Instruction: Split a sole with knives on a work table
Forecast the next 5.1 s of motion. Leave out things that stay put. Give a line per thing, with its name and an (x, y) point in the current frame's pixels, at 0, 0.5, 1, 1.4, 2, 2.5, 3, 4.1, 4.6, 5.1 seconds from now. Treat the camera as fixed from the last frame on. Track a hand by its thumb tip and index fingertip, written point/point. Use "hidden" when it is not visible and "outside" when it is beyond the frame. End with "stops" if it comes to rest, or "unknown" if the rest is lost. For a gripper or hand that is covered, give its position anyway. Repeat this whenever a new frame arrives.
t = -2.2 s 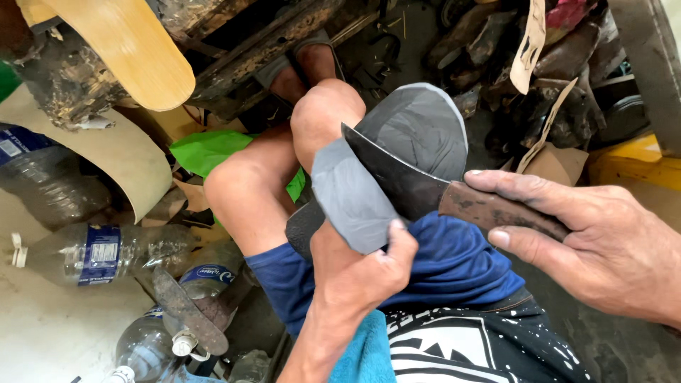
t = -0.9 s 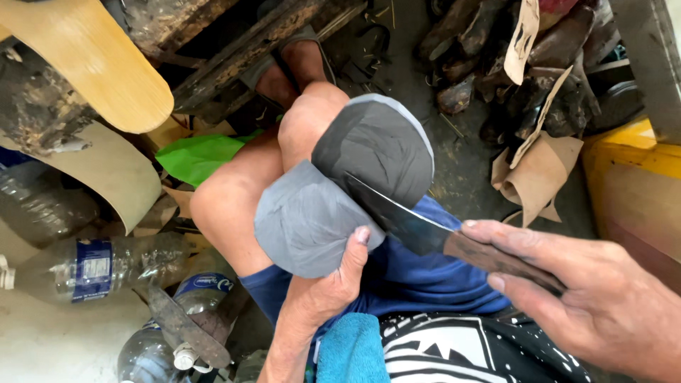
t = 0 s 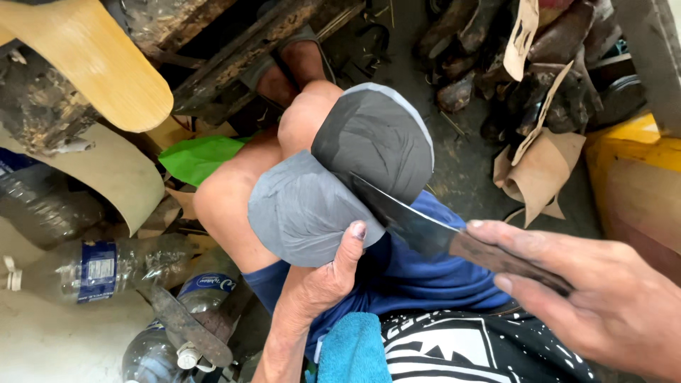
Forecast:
grey rubber sole with textured heel: (360, 167) (370, 138) (382, 172) (361, 163) (350, 208) (336, 221) (351, 218) (341, 197) (374, 199) (385, 190)
thin grey rubber slice: (305, 211) (308, 217) (326, 214) (312, 209) (407, 272) (381, 288) (364, 289) (374, 278) (397, 275) (425, 182)
curved knife with wooden handle: (452, 242) (388, 180) (467, 255) (446, 223) (492, 281) (468, 295) (477, 280) (435, 225) (465, 236) (469, 161)
left hand: (361, 231)/(353, 193) (367, 237)/(359, 197) (375, 231)/(379, 195) (364, 229)/(369, 200) (353, 268)/(358, 269) (419, 250)/(356, 269) (351, 241)/(327, 265) (354, 227)/(348, 249) (362, 212)/(341, 248) (333, 184)/(304, 147)
right hand: (507, 287)/(483, 224) (435, 225)/(413, 159) (520, 297)/(498, 235) (501, 260)/(467, 201) (547, 318)/(522, 257) (523, 341)/(488, 286) (525, 322)/(507, 266) (478, 275)/(462, 212) (502, 287)/(504, 223) (510, 206)/(509, 148)

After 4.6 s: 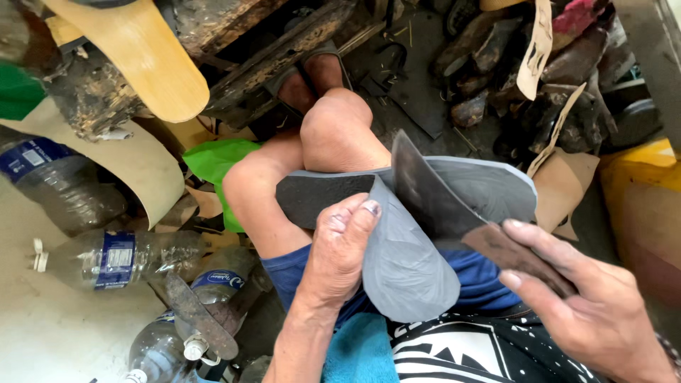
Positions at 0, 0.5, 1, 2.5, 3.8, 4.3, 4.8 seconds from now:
grey rubber sole with textured heel: (388, 191) (394, 186) (399, 203) (378, 211) stops
thin grey rubber slice: (406, 264) (437, 180) (396, 144) (336, 250) (335, 240) stops
curved knife with wooden handle: (473, 234) (480, 162) (413, 84) (515, 256) (475, 242) (445, 235) (428, 228)
left hand: (376, 203)/(355, 235) (351, 173)/(327, 137) (370, 217)/(361, 214) (379, 249)/(379, 231) (379, 245)/(374, 231) (377, 256)/(372, 238) (369, 265)/(372, 243)
right hand: (508, 284)/(512, 223) (518, 205)/(518, 151) (452, 122)/(452, 66) (572, 298)/(554, 239) (514, 284)/(506, 231) (489, 285)/(484, 224) (467, 274)/(463, 219)

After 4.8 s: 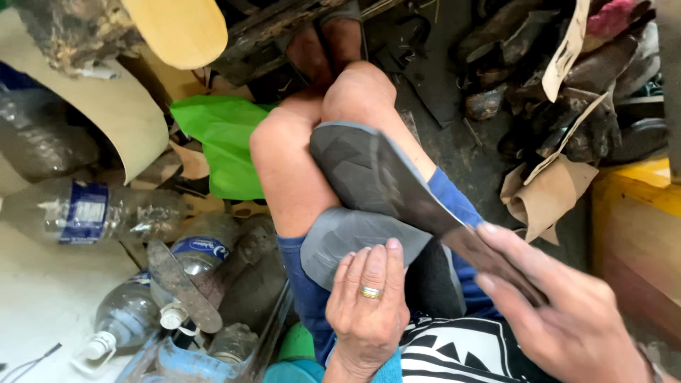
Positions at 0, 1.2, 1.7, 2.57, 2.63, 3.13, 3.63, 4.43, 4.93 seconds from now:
grey rubber sole with textured heel: (383, 202) (390, 200) (387, 198) (389, 191) (393, 197) (389, 201) (383, 201) (405, 202) (427, 230)
thin grey rubber slice: (351, 239) (361, 245) (358, 253) (361, 261) (362, 267) (371, 270) hidden hidden hidden
curved knife with wooden handle: (452, 234) (472, 278) (438, 243) (409, 232) (426, 252) (427, 255) (473, 207) (513, 157) (490, 149)
left hand: (388, 268)/(391, 244) (404, 271)/(393, 250) (397, 279)/(392, 257) (397, 296)/(386, 271) (396, 298)/(386, 273) (405, 312)/(394, 284) unknown
right hand: (489, 288)/(495, 230) (508, 323)/(505, 261) (476, 295)/(479, 238) (448, 290)/(447, 239) (454, 297)/(451, 244) (456, 301)/(443, 248) (493, 254)/(505, 206) (505, 212)/(511, 179) (489, 243)/(508, 152)

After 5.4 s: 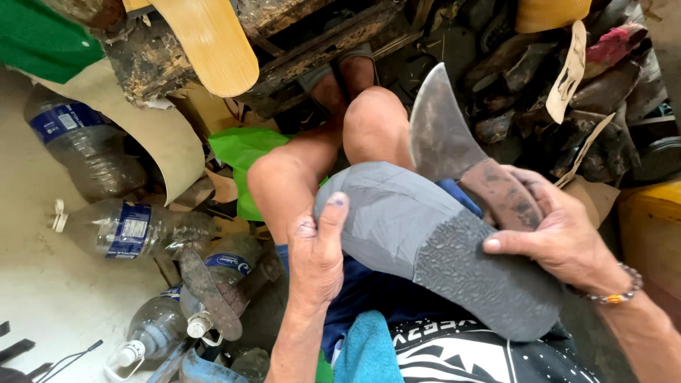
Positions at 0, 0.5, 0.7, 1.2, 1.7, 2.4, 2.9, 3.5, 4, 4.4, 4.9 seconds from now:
grey rubber sole with textured heel: (434, 247) (446, 213) (452, 205) (468, 196) (489, 206) (380, 115) outside outside stops
curved knife with wooden handle: (473, 168) (547, 113) (545, 96) (514, 107) (518, 115) (584, 70) (561, 78) (515, 87) (502, 71) hidden hidden
plain black rubber sole: hidden hidden hidden outside outside outside outside outside outside outside (222, 31)
left hand: (338, 196)/(356, 192) (310, 215)/(341, 196) (313, 221)/(337, 195) (318, 220)/(333, 174) (372, 234)/(371, 172) (283, 147)/(299, 128) outside outside outside outside (246, 99)/(199, 80)
right hand: (491, 245)/(497, 173) (549, 178)/(558, 137) (542, 164)/(550, 130) (531, 155)/(516, 132) (538, 168)/(516, 129) (562, 135)/(567, 118) (547, 145)/(556, 123) (513, 158)/(521, 124) (502, 148)/(512, 115) outside outside

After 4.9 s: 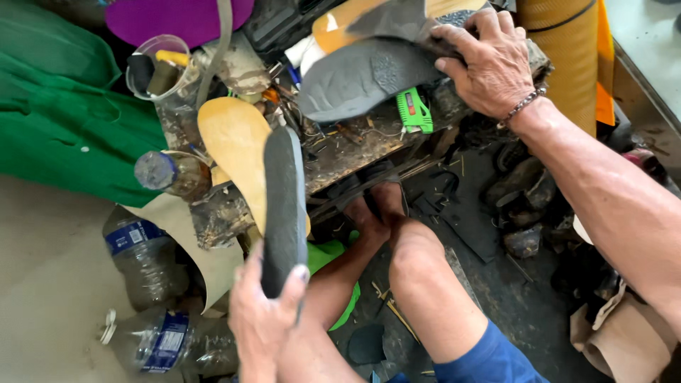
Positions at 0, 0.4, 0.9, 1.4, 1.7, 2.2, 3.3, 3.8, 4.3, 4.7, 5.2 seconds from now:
curved knife with wooden handle: (426, 27) (387, 36) (396, 95) (396, 95) hidden hidden hidden hidden hidden hidden hidden
plain black rubber sole: (284, 213) (345, 293) (405, 334) (405, 331) (387, 323) (378, 323) (418, 368) stops
green utility knife: (413, 110) (413, 110) (396, 105) (425, 207) (519, 292) outside outside outside outside outside outside
left hand: (301, 271)/(260, 241) (370, 382)/(361, 287) outside/(376, 348) outside/(380, 329) (430, 357)/(365, 305) (388, 338)/(370, 293) outside/(404, 341) outside/(406, 344) outside/(407, 343) outside/(406, 342) outside/(408, 343)
right hand: (436, 64)/(437, 28) (431, 55)/(434, 41) (400, 115)/(404, 83) (455, 204)/(418, 159) (515, 286)/(486, 253) (502, 345)/(501, 374) outside/(582, 368) outside/(518, 345) outside/(492, 367) outside/(491, 367) outside

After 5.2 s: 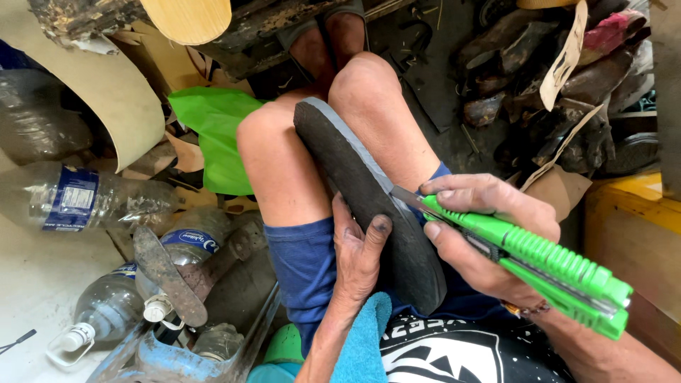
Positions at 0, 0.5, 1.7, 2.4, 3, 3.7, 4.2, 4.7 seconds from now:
green utility knife: (521, 255) (527, 267) (547, 312) (549, 330) (553, 343) (564, 283) (535, 269) (527, 286)
left hand: (383, 218)/(359, 178) (381, 215)/(358, 181) (386, 218)/(361, 186) (389, 221)/(362, 188) (388, 219)/(359, 185) (429, 241)/(387, 262) (413, 237)/(389, 259) (406, 239)/(392, 258)
right hand: (428, 225)/(444, 204) (432, 232)/(447, 214) (461, 274)/(476, 257) (471, 292)/(485, 275) (476, 304)/(488, 293) (483, 266)/(508, 236) (448, 248)/(471, 224) (436, 257)/(461, 237)

